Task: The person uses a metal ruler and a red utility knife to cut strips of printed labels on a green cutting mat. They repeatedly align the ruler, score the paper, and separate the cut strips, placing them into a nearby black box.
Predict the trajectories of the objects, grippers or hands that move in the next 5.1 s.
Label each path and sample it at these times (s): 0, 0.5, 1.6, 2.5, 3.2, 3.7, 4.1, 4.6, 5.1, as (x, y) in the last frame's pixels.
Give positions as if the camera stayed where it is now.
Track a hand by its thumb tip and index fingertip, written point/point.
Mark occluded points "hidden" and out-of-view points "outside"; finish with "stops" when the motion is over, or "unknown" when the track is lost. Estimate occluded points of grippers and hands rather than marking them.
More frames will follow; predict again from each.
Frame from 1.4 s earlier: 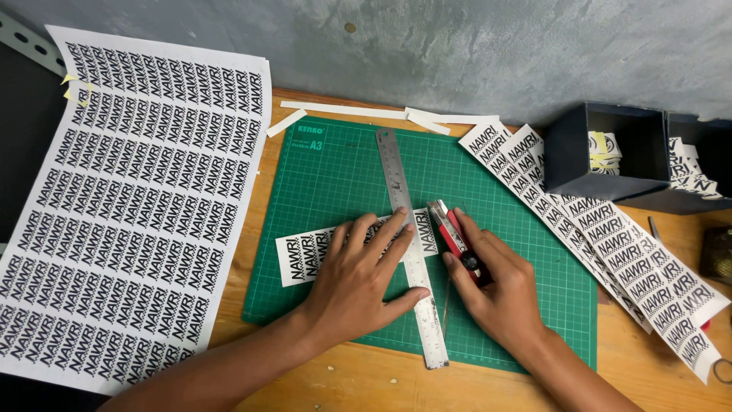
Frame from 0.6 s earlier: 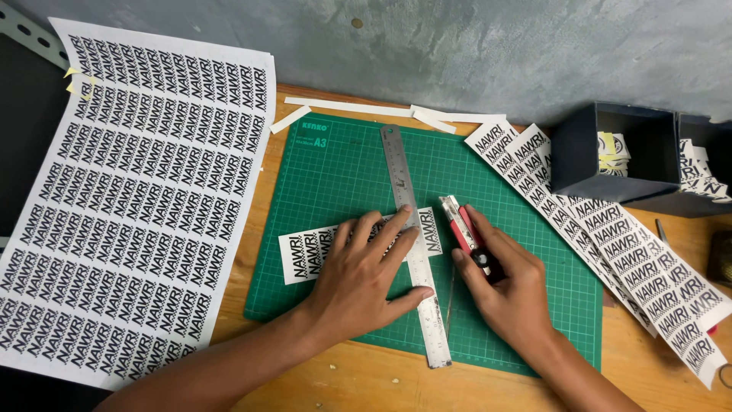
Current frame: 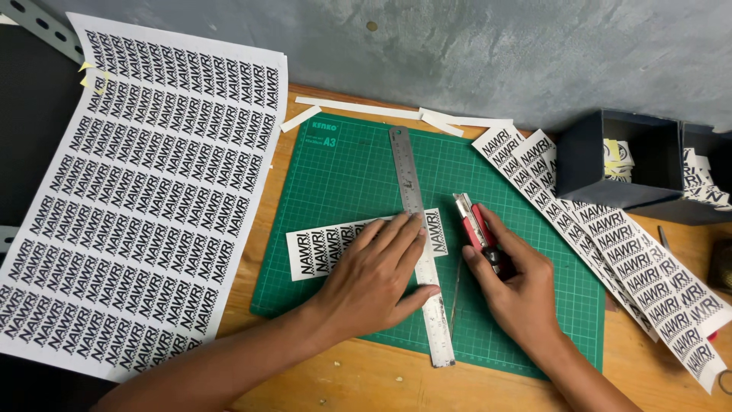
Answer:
red utility knife: (478, 233) (489, 224) (446, 242) (439, 242) (444, 258) (447, 290) (514, 283) (517, 274) (537, 272)
single NAWRI label: hidden hidden hidden hidden (436, 230) (468, 241) (470, 242) (475, 244) (496, 235)
left hand: (441, 289)/(425, 231) (436, 285)/(424, 241) (434, 293)/(419, 250) (429, 295)/(416, 250) (434, 290)/(417, 250) (437, 291)/(422, 245) (439, 293)/(445, 236) (441, 291)/(454, 236) (458, 304)/(486, 245)
right hand: (468, 252)/(481, 208) (480, 242)/(489, 198) (440, 257)/(442, 210) (448, 260)/(437, 212) (445, 281)/(443, 226) (459, 318)/(452, 263) (521, 311)/(504, 264) (515, 306)/(490, 246) (529, 305)/(510, 245)

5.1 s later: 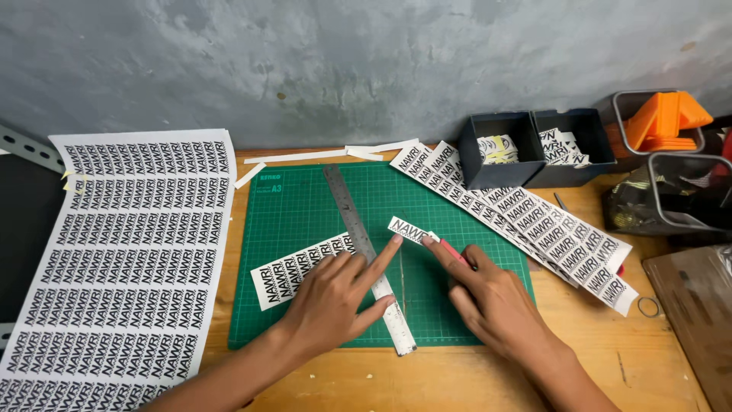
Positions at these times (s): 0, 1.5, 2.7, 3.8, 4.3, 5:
red utility knife: (454, 255) (569, 205) (435, 262) (421, 262) (420, 260) (407, 245)
short strip of printed labels: (309, 270) (314, 263) (308, 272) (338, 267) (332, 272) (332, 273)
single NAWRI label: (412, 232) (575, 157) hidden hidden hidden hidden
left hand: (395, 297)/(398, 240) (541, 219)/(573, 154) (375, 300)/(364, 246) (397, 274)/(368, 219) (391, 281)/(366, 223) (393, 293)/(365, 226)
right hand: (456, 284)/(428, 238) (569, 215)/(576, 166) (435, 277)/(421, 229) (425, 276)/(409, 230) (424, 276)/(407, 233) (406, 259)/(407, 209)

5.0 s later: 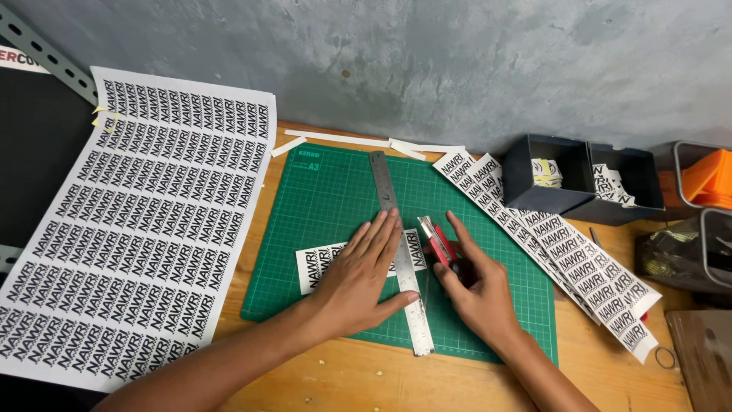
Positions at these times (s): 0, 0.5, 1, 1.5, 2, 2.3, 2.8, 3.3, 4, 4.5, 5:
red utility knife: (441, 248) (445, 249) (446, 247) (449, 246) (448, 246) (448, 246) (449, 246) (450, 246) (448, 247) (449, 246) (456, 244)
left hand: (419, 294)/(404, 222) (419, 294)/(405, 223) (420, 297)/(404, 239) stops

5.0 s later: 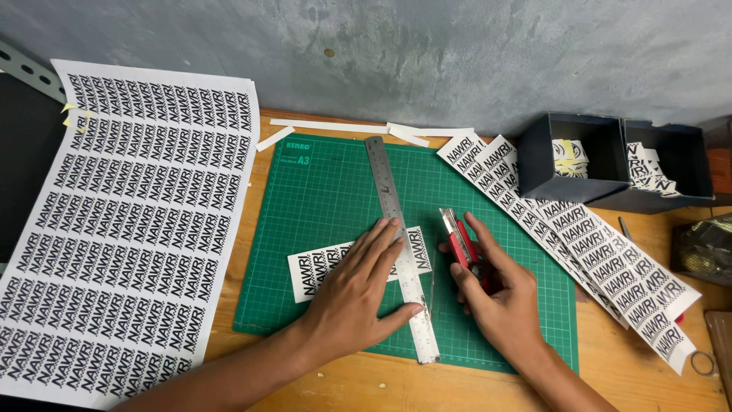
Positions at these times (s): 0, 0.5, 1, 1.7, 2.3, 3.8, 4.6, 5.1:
red utility knife: (462, 244) (462, 244) (461, 244) (459, 244) (456, 247) (482, 239) (476, 245) (456, 248)
right hand: (456, 268)/(467, 214) (455, 268)/(467, 214) (456, 269)/(467, 215) (453, 269)/(464, 217) (453, 270)/(458, 224) (468, 258)/(482, 216) (457, 268)/(472, 224) (433, 277)/(459, 218)

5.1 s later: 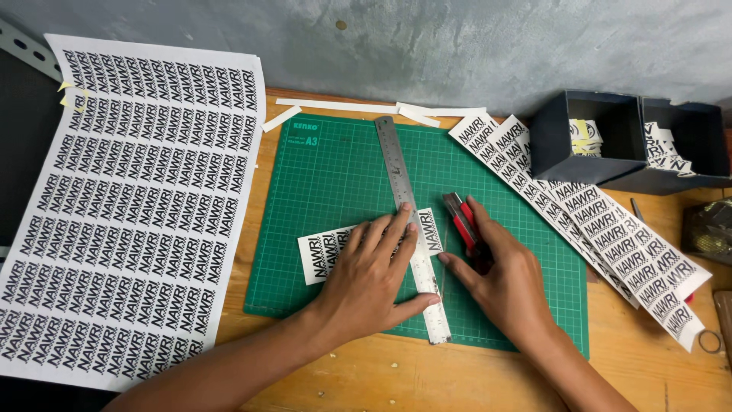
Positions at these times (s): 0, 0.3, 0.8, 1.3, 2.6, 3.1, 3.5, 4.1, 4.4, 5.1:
red utility knife: (468, 230) (468, 234) (432, 241) (431, 242) (470, 295) (487, 255) (491, 260) (485, 253) stops
short strip of printed labels: (369, 246) (369, 246) (366, 246) (366, 247) (355, 250) stops
left hand: (442, 296)/(415, 229) (441, 297)/(415, 230) (437, 297)/(415, 228) (435, 297)/(416, 228) (439, 295)/(432, 237) (438, 295)/(435, 241) (438, 294)/(443, 239) stops
right hand: (444, 260)/(471, 199) (462, 265)/(473, 214) (436, 264)/(435, 210) (441, 265)/(430, 210) (475, 330)/(465, 268) (502, 282)/(478, 221) (490, 284)/(459, 235) stops

